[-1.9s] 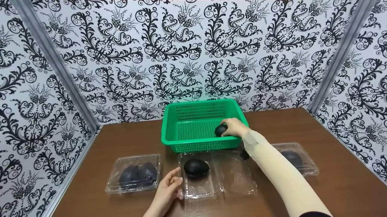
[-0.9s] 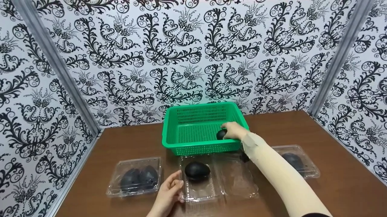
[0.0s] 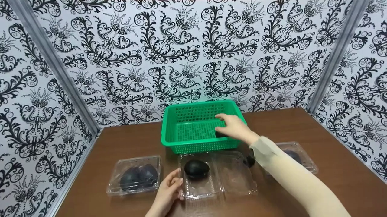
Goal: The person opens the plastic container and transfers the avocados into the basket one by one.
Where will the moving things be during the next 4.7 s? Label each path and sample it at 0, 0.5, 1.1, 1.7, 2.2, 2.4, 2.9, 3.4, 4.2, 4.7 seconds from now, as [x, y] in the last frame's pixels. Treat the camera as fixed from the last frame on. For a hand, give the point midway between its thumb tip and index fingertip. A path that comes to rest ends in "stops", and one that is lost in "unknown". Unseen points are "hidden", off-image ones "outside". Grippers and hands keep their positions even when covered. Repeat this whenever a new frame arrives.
dark avocado: [197, 168] [197, 168] [195, 171] [194, 171] [194, 173] [193, 173] [192, 175] [193, 176] [194, 169] [197, 162]
right hand: [215, 124] [202, 159] [191, 175] [192, 176] [193, 175] [192, 178] [192, 179] [192, 179] [193, 173] [195, 165]

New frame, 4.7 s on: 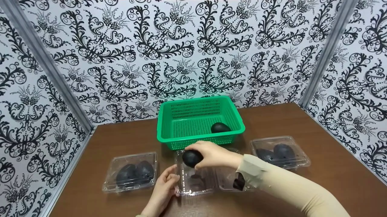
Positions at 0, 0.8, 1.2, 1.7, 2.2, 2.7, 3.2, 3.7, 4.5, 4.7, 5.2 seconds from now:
dark avocado: [193, 158] [199, 145] [200, 139] [200, 131] [202, 123] [202, 120] [202, 117] [203, 118] [203, 122] [203, 122] [204, 125]
right hand: [191, 161] [197, 147] [198, 141] [198, 133] [199, 125] [200, 121] [200, 119] [202, 119] [202, 123] [202, 124] [203, 127]

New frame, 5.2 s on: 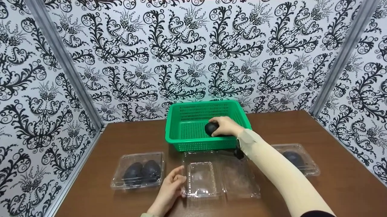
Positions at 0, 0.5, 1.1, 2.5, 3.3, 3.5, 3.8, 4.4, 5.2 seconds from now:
right hand: [211, 130] [211, 132] [211, 134] [211, 136] [215, 132] [226, 136] [262, 137] [305, 154] [303, 154]

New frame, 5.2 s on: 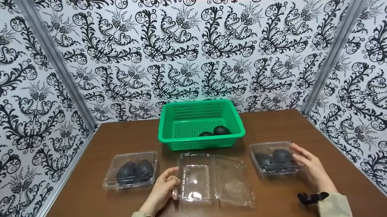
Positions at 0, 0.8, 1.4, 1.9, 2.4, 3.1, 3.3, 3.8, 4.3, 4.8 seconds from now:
open clear plastic clamshell container: [215, 179] [215, 178] [210, 175] [187, 161] [143, 133] [107, 130] [104, 137] [111, 142] stops
left hand: [180, 177] [181, 177] [172, 175] [146, 165] [105, 149] [87, 145] [87, 148] [90, 150] [89, 154] [85, 151]

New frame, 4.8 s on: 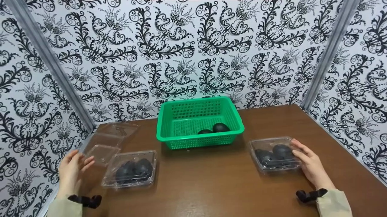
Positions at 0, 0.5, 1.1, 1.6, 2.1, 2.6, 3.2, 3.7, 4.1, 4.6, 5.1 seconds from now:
closed clear plastic container of avocados: [277, 154] [277, 154] [277, 154] [277, 154] [277, 154] [277, 155] [269, 155] [262, 156] [256, 158] [244, 163] [228, 168]
left hand: [82, 152] [184, 151] [247, 164] [257, 160] [259, 161] [257, 160] [250, 159] [243, 160] [236, 162] [222, 167] [205, 173]
right hand: [293, 148] [294, 148] [301, 145] [296, 144] [297, 145] [298, 145] [289, 144] [283, 145] [276, 148] [263, 154] [248, 159]

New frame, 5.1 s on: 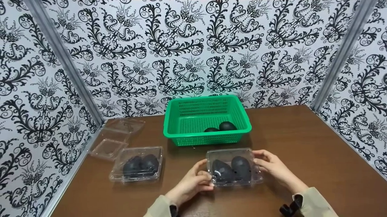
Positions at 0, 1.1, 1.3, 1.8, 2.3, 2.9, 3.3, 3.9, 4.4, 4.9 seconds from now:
closed clear plastic container of avocados: [233, 167] [214, 173] stops
left hand: [210, 171] [190, 176] stops
right hand: [254, 159] [236, 161] [231, 159] [205, 180] [202, 182] [201, 180] [201, 179] stops

